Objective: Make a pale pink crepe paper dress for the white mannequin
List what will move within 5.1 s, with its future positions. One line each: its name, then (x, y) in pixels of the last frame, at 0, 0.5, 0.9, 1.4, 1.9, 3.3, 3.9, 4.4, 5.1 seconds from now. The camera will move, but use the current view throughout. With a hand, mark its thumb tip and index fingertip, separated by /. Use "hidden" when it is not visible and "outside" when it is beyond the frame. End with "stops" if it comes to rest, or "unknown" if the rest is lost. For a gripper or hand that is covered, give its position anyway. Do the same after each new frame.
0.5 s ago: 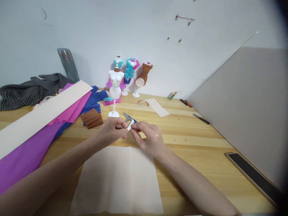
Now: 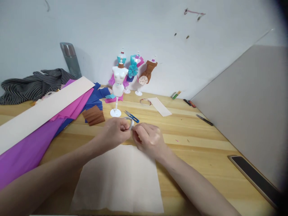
white double-sided tape roll: (129, 124) (132, 123) (124, 96) (127, 94) (128, 101) (132, 103) (134, 104) (142, 117) (138, 129)
blue thread snips: (132, 117) (132, 117) (132, 117) (133, 117) (143, 118) (137, 123) hidden hidden (158, 125)
white strip of tape backing: hidden (142, 120) (140, 114) (134, 123) (130, 126) (134, 128) hidden hidden hidden
left hand: (128, 132)/(121, 134) (130, 132)/(128, 135) (112, 106)/(113, 106) (117, 104)/(118, 105) (122, 107)/(121, 109) (127, 110)/(127, 112) (129, 111)/(129, 113) (137, 125)/(136, 128) (133, 129)/(136, 129)
right hand: (137, 130)/(135, 137) (149, 118)/(150, 119) (150, 117)/(152, 119) (134, 121)/(133, 120) (145, 117)/(143, 120) (134, 127)/(135, 121) unknown

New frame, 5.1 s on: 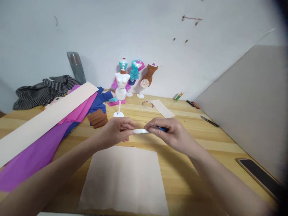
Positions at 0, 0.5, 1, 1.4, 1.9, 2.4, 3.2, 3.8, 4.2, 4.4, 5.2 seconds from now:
white double-sided tape roll: (140, 131) (131, 128) (127, 133) (126, 130) (124, 129) (125, 128) (122, 120) (118, 123) (122, 136) (123, 133) (124, 130)
blue thread snips: (158, 127) (141, 127) (137, 131) (137, 129) (135, 130) (141, 124) stops
pale pink crepe paper sheet: (124, 180) (124, 180) (124, 180) (124, 180) (124, 180) (124, 180) (124, 180) (124, 188) (147, 181) (143, 173) (134, 176)
left hand: (135, 131)/(139, 131) (121, 130)/(122, 137) (122, 143)/(118, 144) (120, 135)/(117, 138) (123, 137)/(120, 140) (119, 134)/(117, 138) (113, 127)/(108, 133) (111, 127)/(108, 131) (120, 137)/(116, 141) (120, 137)/(119, 141) (119, 137)/(118, 143)
right hand: (149, 128)/(143, 129) (136, 127)/(135, 133) (131, 133)/(129, 135) (132, 130)/(130, 131) (130, 131)/(128, 132) (135, 128)/(131, 127) (117, 140)/(115, 140) (109, 152)/(114, 153) (129, 143)/(126, 140) (128, 139)/(124, 138) (126, 140)/(120, 137)

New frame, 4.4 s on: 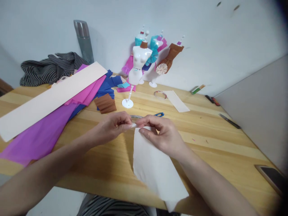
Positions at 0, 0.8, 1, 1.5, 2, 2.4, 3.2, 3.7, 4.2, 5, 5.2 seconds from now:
white double-sided tape roll: (135, 121) (136, 118) (136, 118) (136, 117) (136, 118) (134, 116) (133, 115) (133, 114) (133, 117) (130, 114) (127, 115)
pale pink crepe paper sheet: (154, 166) (144, 168) (143, 165) (142, 165) (141, 166) (140, 165) (140, 160) (138, 160) (139, 159) (137, 160) (136, 161)
left hand: (131, 125)/(129, 130) (130, 124)/(128, 131) (130, 125)/(130, 132) (129, 127)/(132, 131) (130, 128)/(130, 134) (128, 125)/(123, 133) (124, 123)/(121, 130) (124, 123)/(121, 131) (121, 125)/(130, 117) (122, 123)/(126, 124) (122, 122)/(124, 125)
right hand: (141, 129)/(136, 127) (139, 129)/(133, 125) (136, 127)/(130, 122) (136, 128)/(127, 122) (135, 129)/(127, 123) (137, 130)/(130, 124) (138, 128)/(141, 133) (137, 129)/(136, 133) (137, 127)/(136, 131) (136, 128)/(132, 129) (135, 129)/(130, 127)

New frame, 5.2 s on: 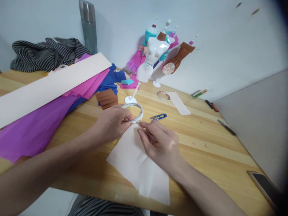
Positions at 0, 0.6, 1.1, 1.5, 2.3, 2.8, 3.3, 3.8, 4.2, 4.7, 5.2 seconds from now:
white double-sided tape roll: (132, 113) (134, 111) (133, 115) (134, 115) (132, 114) (134, 117) stops
pale pink crepe paper sheet: (140, 163) (145, 168) (145, 167) (144, 168) (147, 171) (154, 161) (149, 157) (148, 157) (148, 157) (148, 158) (146, 159)
left hand: (126, 121)/(129, 124) (131, 119)/(131, 120) (130, 118)/(135, 119) (131, 118)/(135, 120) (129, 120)/(129, 123) (132, 122)/(135, 124) (132, 124)/(135, 128) (134, 126)/(134, 129) (131, 126)/(134, 129) (132, 126)/(134, 130) (131, 126)/(131, 130)
right hand: (142, 130)/(137, 127) (149, 133)/(149, 141) (144, 134)/(143, 141) (143, 135)/(142, 142) (148, 137)/(153, 145) (146, 128)/(147, 135) (142, 125)/(143, 130) (142, 124)/(145, 129) (142, 124)/(144, 130) (142, 125)/(144, 131) (140, 128)/(140, 132)

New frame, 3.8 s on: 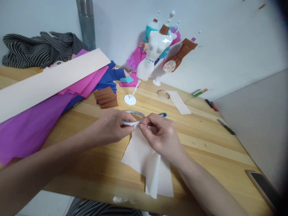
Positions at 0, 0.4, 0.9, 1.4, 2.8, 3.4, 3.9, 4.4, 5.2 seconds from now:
right hand: (142, 124)/(144, 130) (142, 124)/(143, 130) (141, 125)/(144, 131) (140, 128)/(140, 132) (140, 127)/(144, 132) (140, 127)/(144, 133) (142, 128)/(145, 133) (140, 132)/(139, 137) (142, 127)/(146, 131)

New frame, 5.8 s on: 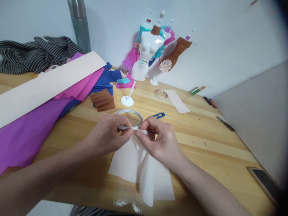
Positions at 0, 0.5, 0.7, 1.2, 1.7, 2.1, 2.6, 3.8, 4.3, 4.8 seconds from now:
right hand: (138, 132)/(144, 135) (139, 131)/(143, 135) (137, 133)/(140, 137) (137, 132)/(139, 136) (138, 131)/(140, 136) (138, 129)/(139, 135) (139, 130)/(140, 135) (137, 129)/(141, 128) (134, 129)/(135, 128) (134, 131)/(131, 122)

